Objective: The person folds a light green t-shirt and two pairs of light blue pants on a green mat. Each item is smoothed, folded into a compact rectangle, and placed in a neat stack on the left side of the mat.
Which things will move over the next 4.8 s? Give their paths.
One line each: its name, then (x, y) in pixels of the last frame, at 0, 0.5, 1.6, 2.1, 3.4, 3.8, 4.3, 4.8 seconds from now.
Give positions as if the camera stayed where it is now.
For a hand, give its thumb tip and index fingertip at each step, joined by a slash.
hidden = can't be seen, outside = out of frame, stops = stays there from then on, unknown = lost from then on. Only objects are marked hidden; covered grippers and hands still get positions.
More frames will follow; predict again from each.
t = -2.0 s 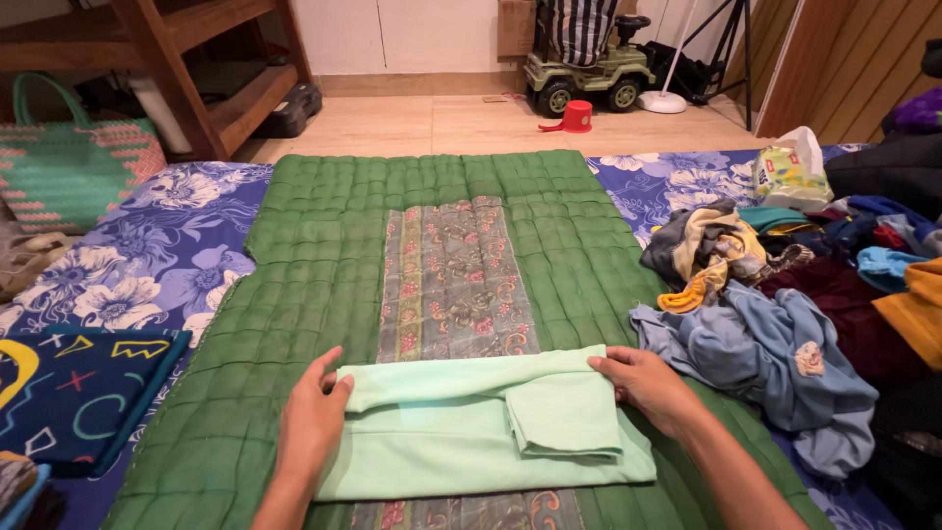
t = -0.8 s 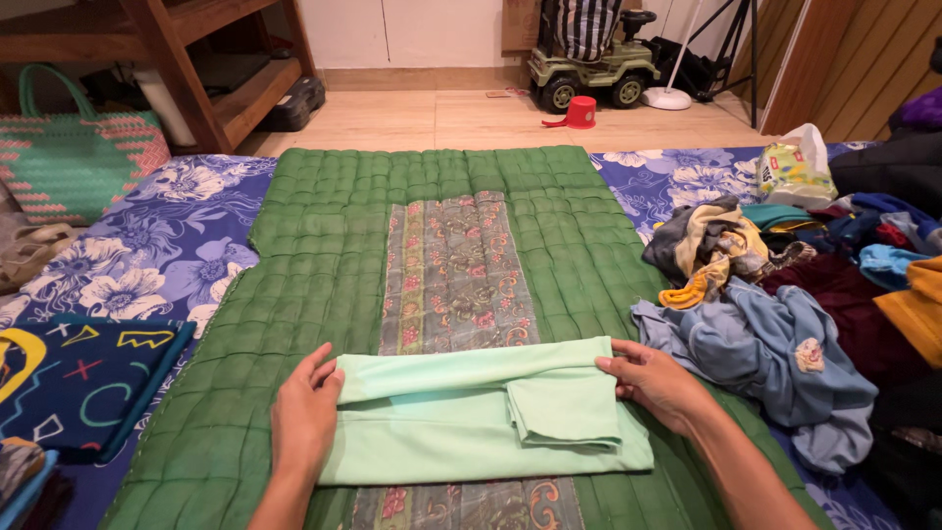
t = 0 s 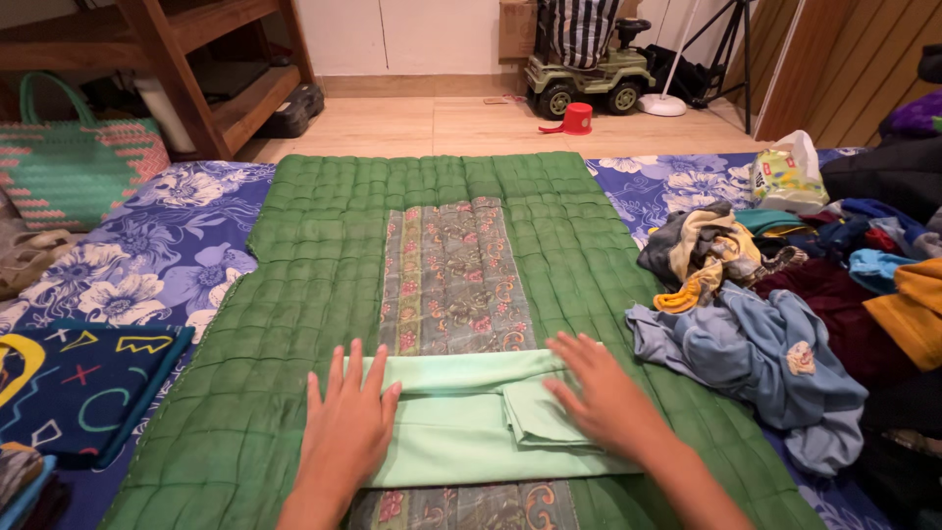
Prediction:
light green t-shirt: (474, 418) (485, 408) (474, 419) (485, 410) (494, 417) (496, 410) (539, 409) (558, 401)
left hand: (393, 389)/(379, 345) (500, 438)/(502, 400) (330, 403)/(315, 421) (336, 405)/(319, 421) (269, 392)/(299, 416) (368, 420)/(303, 409) (379, 414)/(309, 400) (375, 410)/(305, 395)
right hand: (551, 386)/(552, 342) (574, 380)/(569, 368) (484, 428)/(492, 373) (418, 424)/(431, 370) (355, 409)/(376, 390) (487, 374)/(474, 366) (571, 375)/(564, 369) (600, 375)/(594, 366)

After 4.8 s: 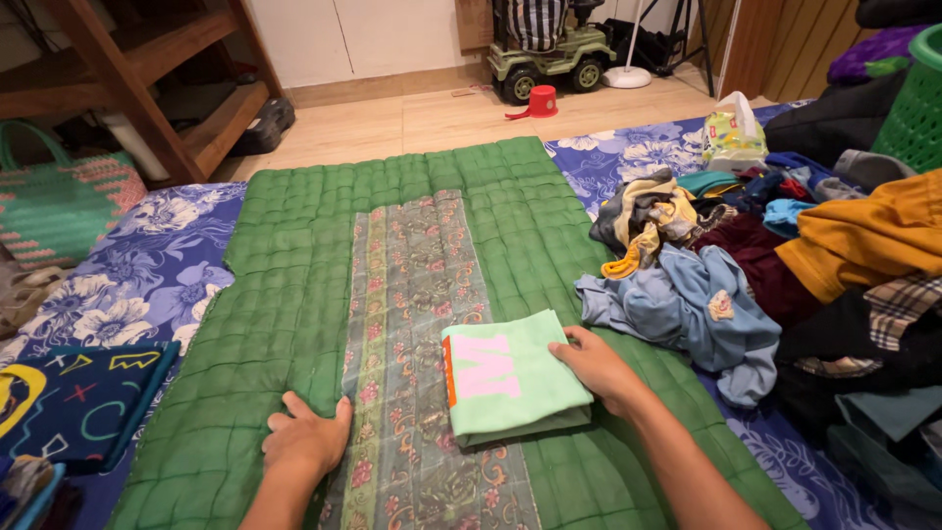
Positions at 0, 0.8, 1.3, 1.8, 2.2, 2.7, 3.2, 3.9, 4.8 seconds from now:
left hand: (346, 402)/(280, 395) (349, 400)/(284, 393) (492, 356)/(466, 321) (481, 360)/(454, 329) (483, 444)/(446, 404) (473, 440)/(449, 412) (462, 441)/(447, 418) (462, 330)/(451, 337) (446, 325)/(430, 321)
right hand: (550, 349)/(549, 341) (563, 341)/(571, 321) (512, 370)/(527, 330) stops

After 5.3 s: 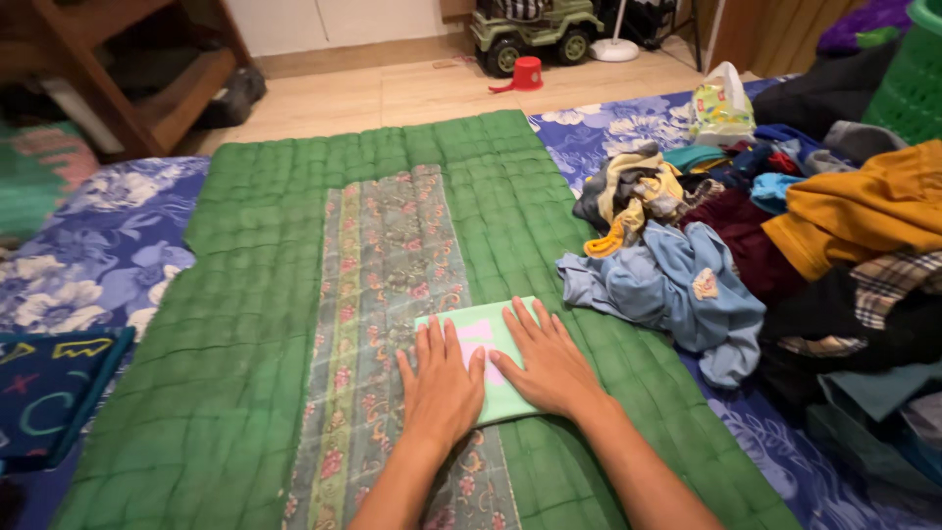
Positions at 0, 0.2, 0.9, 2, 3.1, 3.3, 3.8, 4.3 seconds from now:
light green t-shirt: (486, 362) (484, 365) (534, 349) (421, 369) (411, 363) (411, 383) (150, 345) (82, 371)
left hand: (479, 353)/(443, 322) (422, 350)/(403, 322) (245, 390)/(279, 370) (278, 402)/(285, 396) (205, 397)/(304, 370) (255, 394)/(310, 390) outside outside
right hand: (494, 355)/(510, 308) (487, 352)/(507, 303) (425, 364)/(442, 358) (436, 353)/(449, 371) (357, 350)/(356, 345) (361, 389)/(363, 351) (52, 371)/(92, 326) outside/(24, 348)

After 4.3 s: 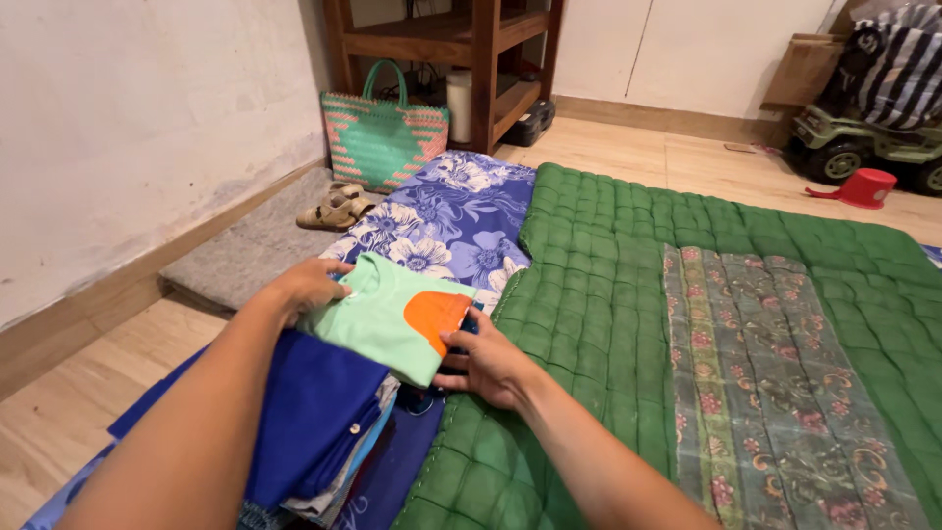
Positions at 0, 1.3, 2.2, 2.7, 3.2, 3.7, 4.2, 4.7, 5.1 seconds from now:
light green t-shirt: (395, 315) (417, 324) stops
left hand: (350, 290)/(355, 271) (569, 359)/(550, 314) outside/(807, 493) outside/(940, 509) outside (744, 437)/(763, 434) outside outside outside/(856, 498)
right hand: (441, 334)/(451, 303) (766, 528)/(752, 451) outside outside outside outside outside outside outside

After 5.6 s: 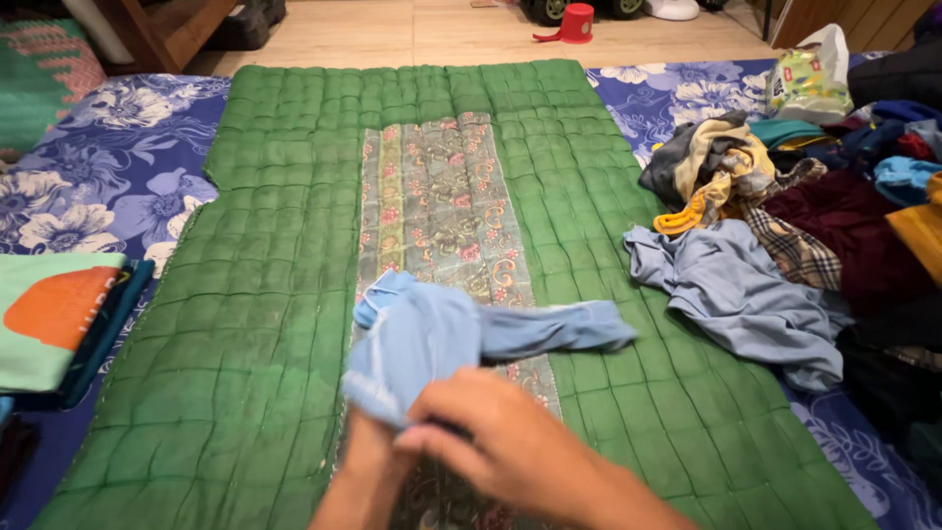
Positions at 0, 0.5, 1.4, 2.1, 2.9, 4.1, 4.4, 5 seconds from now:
light blue pants: (434, 339) (398, 370) (469, 315) (496, 320) (465, 319) (478, 334) (493, 339) (472, 344)
left hand: (418, 316)/(441, 300) (428, 322)/(450, 304) (330, 310)/(331, 322) (388, 309)/(389, 295) (482, 343)/(486, 326) (417, 322)/(441, 317) (491, 348)/(472, 329) (422, 318)/(453, 314)

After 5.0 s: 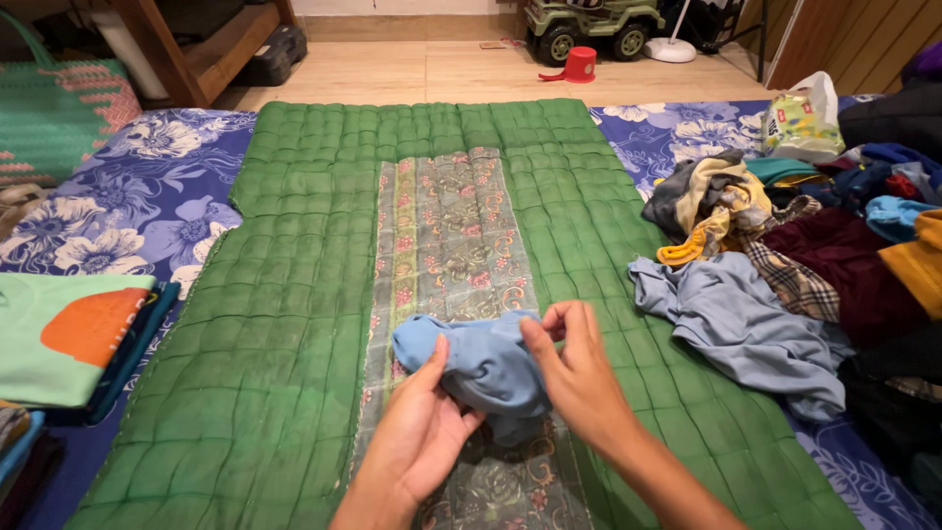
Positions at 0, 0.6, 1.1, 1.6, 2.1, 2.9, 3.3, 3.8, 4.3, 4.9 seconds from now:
left hand: (439, 342)/(468, 339) (468, 344)/(477, 356) (470, 342)/(454, 332) (474, 353)/(468, 361) (449, 346)/(463, 354) (453, 352)/(470, 338) (437, 341)/(458, 332) (484, 359)/(476, 327) (416, 333)/(396, 311) (432, 335)/(439, 344)
right hand: (522, 324)/(537, 327) (532, 325)/(526, 332) (534, 331)/(525, 336) (515, 323)/(504, 320) (512, 350)/(508, 346) (536, 329)/(509, 328) (526, 337)/(515, 329) (514, 366)/(508, 344) (554, 302)/(541, 308) (573, 293)/(566, 279)

